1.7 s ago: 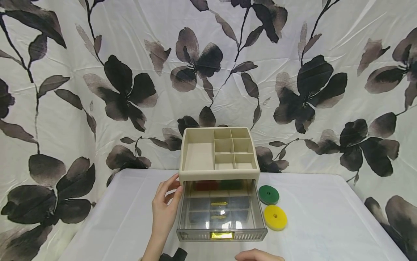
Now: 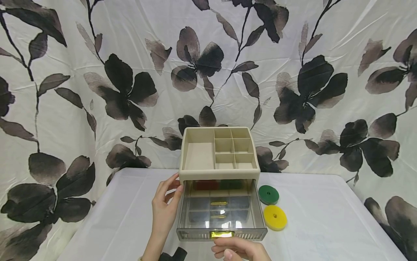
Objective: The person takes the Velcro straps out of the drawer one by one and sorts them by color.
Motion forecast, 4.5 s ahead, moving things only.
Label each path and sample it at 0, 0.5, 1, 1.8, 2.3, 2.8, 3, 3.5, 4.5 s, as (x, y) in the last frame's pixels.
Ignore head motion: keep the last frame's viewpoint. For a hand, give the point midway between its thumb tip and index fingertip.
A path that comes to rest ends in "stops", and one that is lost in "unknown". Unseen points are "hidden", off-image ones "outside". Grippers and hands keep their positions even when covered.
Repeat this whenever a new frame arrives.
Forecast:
clear drawer with gold handle: (222, 215) (222, 212) (221, 206) (222, 204) (221, 199) (220, 194) (220, 191) (219, 187) (219, 186)
right hand: (214, 241) (213, 236) (212, 224) (213, 217) (213, 204) (212, 195) (211, 192) (211, 186) (210, 210)

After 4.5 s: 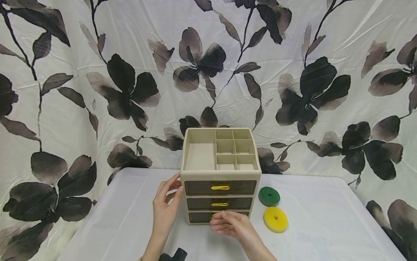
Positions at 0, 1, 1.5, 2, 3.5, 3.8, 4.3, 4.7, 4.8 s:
clear drawer with gold handle: (220, 204) (219, 204) (219, 205) (219, 207) (221, 220) (222, 221) (222, 225) stops
right hand: (211, 211) (211, 202) (210, 202) (211, 207) (213, 230) (213, 235) (213, 242) (212, 247) (213, 247)

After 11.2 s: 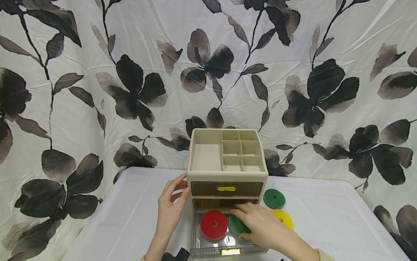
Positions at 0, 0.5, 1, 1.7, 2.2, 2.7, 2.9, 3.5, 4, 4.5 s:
green Velcro strap roll: (240, 223) (241, 222) (241, 221) (246, 217) (252, 218) (266, 218) (273, 218) (286, 215) (286, 208) (286, 202)
right hand: (228, 223) (229, 222) (229, 220) (233, 214) (237, 216) (251, 215) (258, 214) (271, 210) (273, 203) (274, 198)

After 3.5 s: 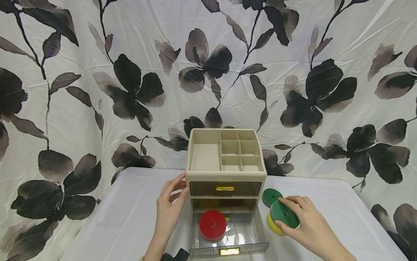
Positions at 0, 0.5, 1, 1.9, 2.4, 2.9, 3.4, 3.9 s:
green Velcro strap roll: (285, 215) (285, 208) (284, 202) (292, 195) (295, 196) stops
right hand: (269, 210) (271, 203) (272, 198) (282, 192) (285, 193) stops

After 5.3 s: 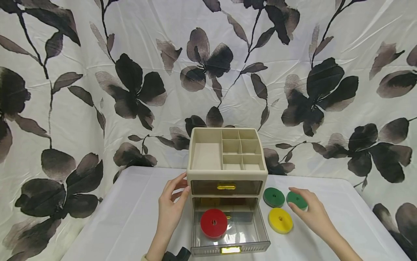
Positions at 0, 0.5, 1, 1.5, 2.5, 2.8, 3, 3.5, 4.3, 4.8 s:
right hand: (282, 195) (274, 199) (261, 207) (240, 216) (211, 222) (207, 222) (205, 222) (204, 225) (207, 225) (211, 223)

